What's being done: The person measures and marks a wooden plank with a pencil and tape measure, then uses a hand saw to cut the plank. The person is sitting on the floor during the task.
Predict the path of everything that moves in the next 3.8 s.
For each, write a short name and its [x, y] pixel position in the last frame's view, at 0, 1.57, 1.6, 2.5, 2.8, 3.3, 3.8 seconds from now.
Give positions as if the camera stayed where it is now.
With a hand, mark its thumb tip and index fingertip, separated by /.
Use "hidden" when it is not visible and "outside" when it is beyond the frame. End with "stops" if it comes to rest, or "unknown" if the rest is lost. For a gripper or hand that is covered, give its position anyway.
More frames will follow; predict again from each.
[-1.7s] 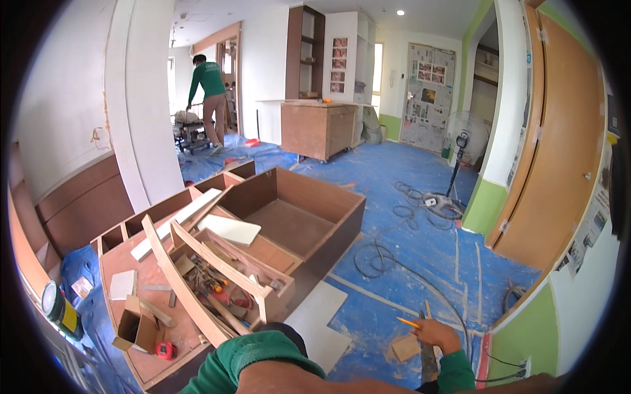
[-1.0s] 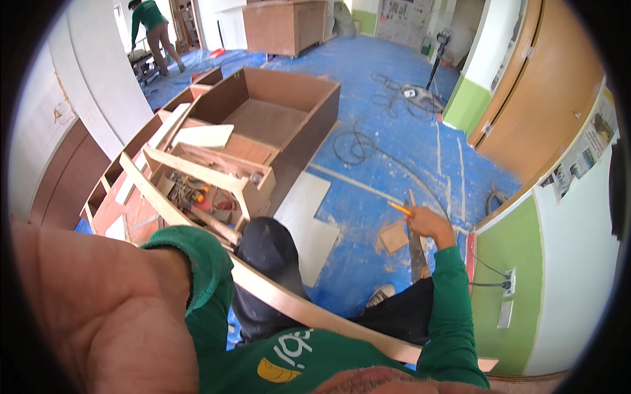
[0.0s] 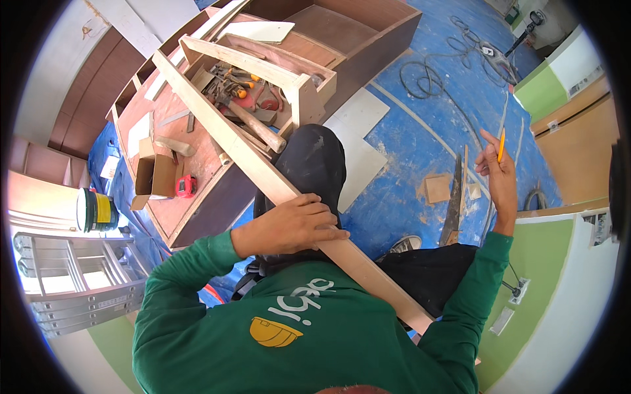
long wooden plank: [276, 187] [297, 163] [297, 164] [290, 157] [288, 158] [291, 159] [372, 219]
yellow pencil: [501, 148] [403, 208] [394, 210] [368, 195] [365, 196] [403, 216] [336, 238]
left hand: [315, 248]/[348, 233] [368, 224]/[377, 184] [370, 224]/[379, 187] [349, 182]/[362, 179] [347, 185]/[359, 183] [169, 162]/[163, 148] [183, 190]/[175, 167]
right hand: [490, 144]/[481, 133] [411, 224]/[411, 204] [405, 225]/[404, 206] [373, 208]/[370, 202] [370, 208]/[366, 203] [398, 228]/[395, 220] [340, 255]/[336, 246]

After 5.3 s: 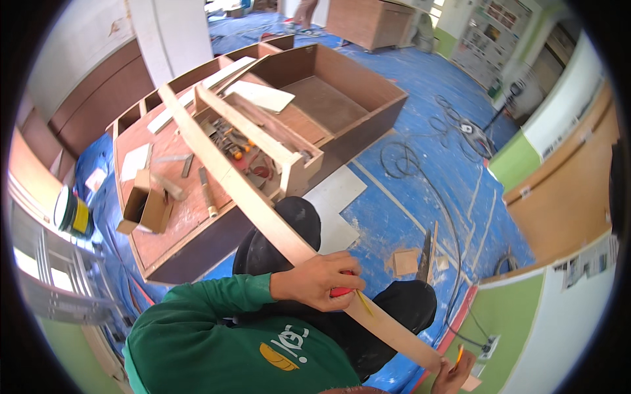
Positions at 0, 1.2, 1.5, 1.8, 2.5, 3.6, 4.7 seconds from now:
long wooden plank: [278, 232] [295, 250] [295, 250] [295, 250] [296, 255] [282, 244] [277, 233]
yellow pencil: [459, 356] [407, 305] [392, 310] [438, 338] [459, 336] [372, 265] [345, 274]
red tape measure: [341, 291] [364, 288] [365, 300] [346, 287] [283, 249] [264, 245] [257, 234]
left hand: [350, 295]/[360, 284] [377, 291]/[378, 287] [372, 319]/[374, 297] [352, 299]/[348, 280] [284, 247]/[276, 240] [276, 245]/[270, 238] [265, 237]/[256, 230]
right hand: [438, 361]/[455, 351] [377, 297]/[377, 287] [375, 310]/[380, 297] [427, 325]/[422, 325] [454, 329]/[452, 331] [359, 261]/[351, 259] [333, 279]/[336, 260]

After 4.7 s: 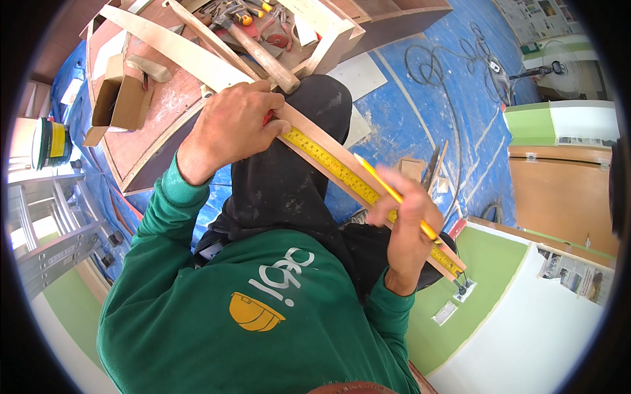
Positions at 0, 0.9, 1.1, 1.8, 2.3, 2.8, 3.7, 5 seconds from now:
long wooden plank: [291, 118] [292, 118] [293, 118] [270, 118] [280, 126] [280, 126] [358, 116] [327, 137]
yellow pencil: [396, 196] [367, 193] [367, 192] [414, 223] [322, 189] [450, 187] [467, 196] [463, 236]
red tape measure: [267, 118] [269, 118] [269, 117] [332, 185] [283, 195] [154, 117] [155, 112] [155, 112]
left hand: [283, 124]/[270, 113] [283, 124]/[271, 114] [283, 125]/[271, 114] [346, 193]/[343, 178] [298, 191]/[299, 176] [168, 111]/[160, 107] [178, 39]/[178, 32] [213, 88]/[220, 68]
right hand: [382, 200]/[386, 173] [354, 177]/[349, 163] [355, 179]/[350, 164] [402, 212]/[407, 198] [312, 205]/[319, 182] [440, 175]/[440, 170] [458, 165]/[465, 185] [463, 216]/[461, 229]

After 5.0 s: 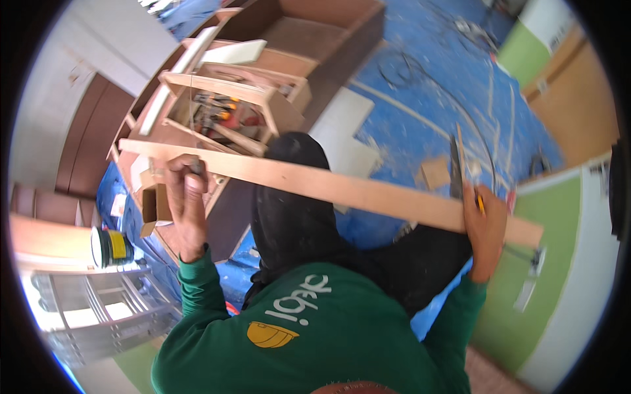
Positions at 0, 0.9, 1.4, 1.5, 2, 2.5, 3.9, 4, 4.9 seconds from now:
long wooden plank: [296, 178] [312, 183] [317, 181] [318, 180] [319, 181] [313, 181] [285, 176] [280, 175] [316, 185]
yellow pencil: [480, 204] [385, 247] [386, 236] [386, 237] [388, 239] [417, 230] [440, 190] [438, 161] [432, 120]
metal try square: [197, 167] [371, 188] [378, 178] [378, 179] [380, 180] [378, 179] [379, 182] [376, 176] [412, 116]
left hand: [193, 179]/[197, 165] [348, 236]/[356, 213] [348, 220]/[377, 193] [348, 220]/[377, 193] [350, 220]/[379, 193] [346, 219]/[379, 193] [354, 223]/[378, 191] [354, 218]/[377, 185] [418, 124]/[425, 108]
right hand: [468, 184]/[475, 198] [370, 224]/[359, 232] [376, 213]/[362, 215] [376, 212]/[362, 214] [377, 214]/[364, 213] [410, 230]/[417, 217] [422, 191]/[429, 175] [421, 157]/[423, 147] [411, 121]/[424, 104]

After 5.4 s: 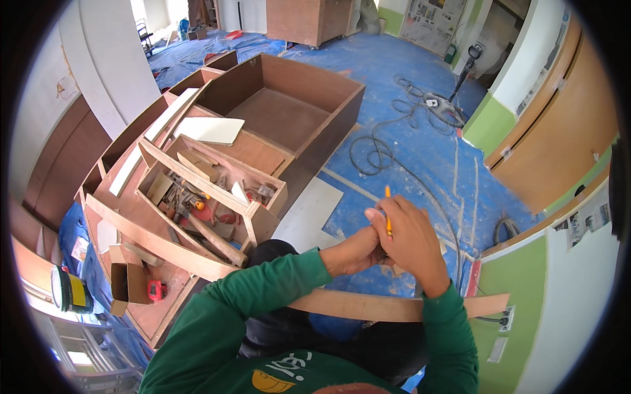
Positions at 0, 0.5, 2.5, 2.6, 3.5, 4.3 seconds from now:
yellow pencil: [388, 212] [375, 214] [393, 182] [394, 182] [361, 187] [364, 191]
metal try square: [380, 256] [369, 243] [368, 221] [366, 219] [371, 204] [357, 207]
left hand: [394, 221]/[406, 231] [373, 209]/[386, 219] [369, 196]/[381, 206] [367, 193]/[379, 202] [375, 181]/[374, 201] [357, 167]/[371, 200]
right hand: [374, 214]/[381, 209] [356, 199]/[359, 210] [389, 184]/[390, 175] [392, 182]/[394, 174] [369, 202]/[368, 203] [370, 197]/[367, 196]

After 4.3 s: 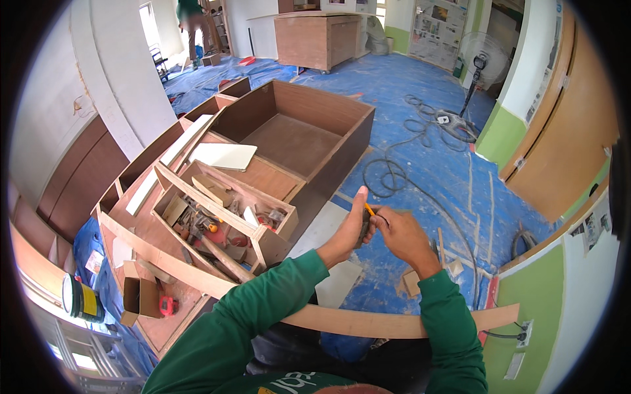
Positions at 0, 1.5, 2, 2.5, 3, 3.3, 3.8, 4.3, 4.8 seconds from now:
yellow pencil: [371, 212] [382, 245] [378, 247] [372, 250] [370, 250] [371, 251] hidden hidden hidden
left hand: [361, 189]/[378, 221] [376, 249]/[376, 247] [370, 252]/[373, 247] [367, 256]/[368, 247] [366, 257]/[362, 249] [366, 257]/[362, 250] [361, 261]/[362, 259] [360, 268]/[359, 269] [360, 273]/[361, 275]
right hand: [376, 218]/[374, 217] [372, 267]/[381, 262] [371, 268]/[379, 264] [367, 270]/[378, 267] [366, 274]/[377, 267] [366, 273]/[376, 267] [357, 276]/[359, 273] [371, 255]/[370, 247] [371, 259]/[369, 254]

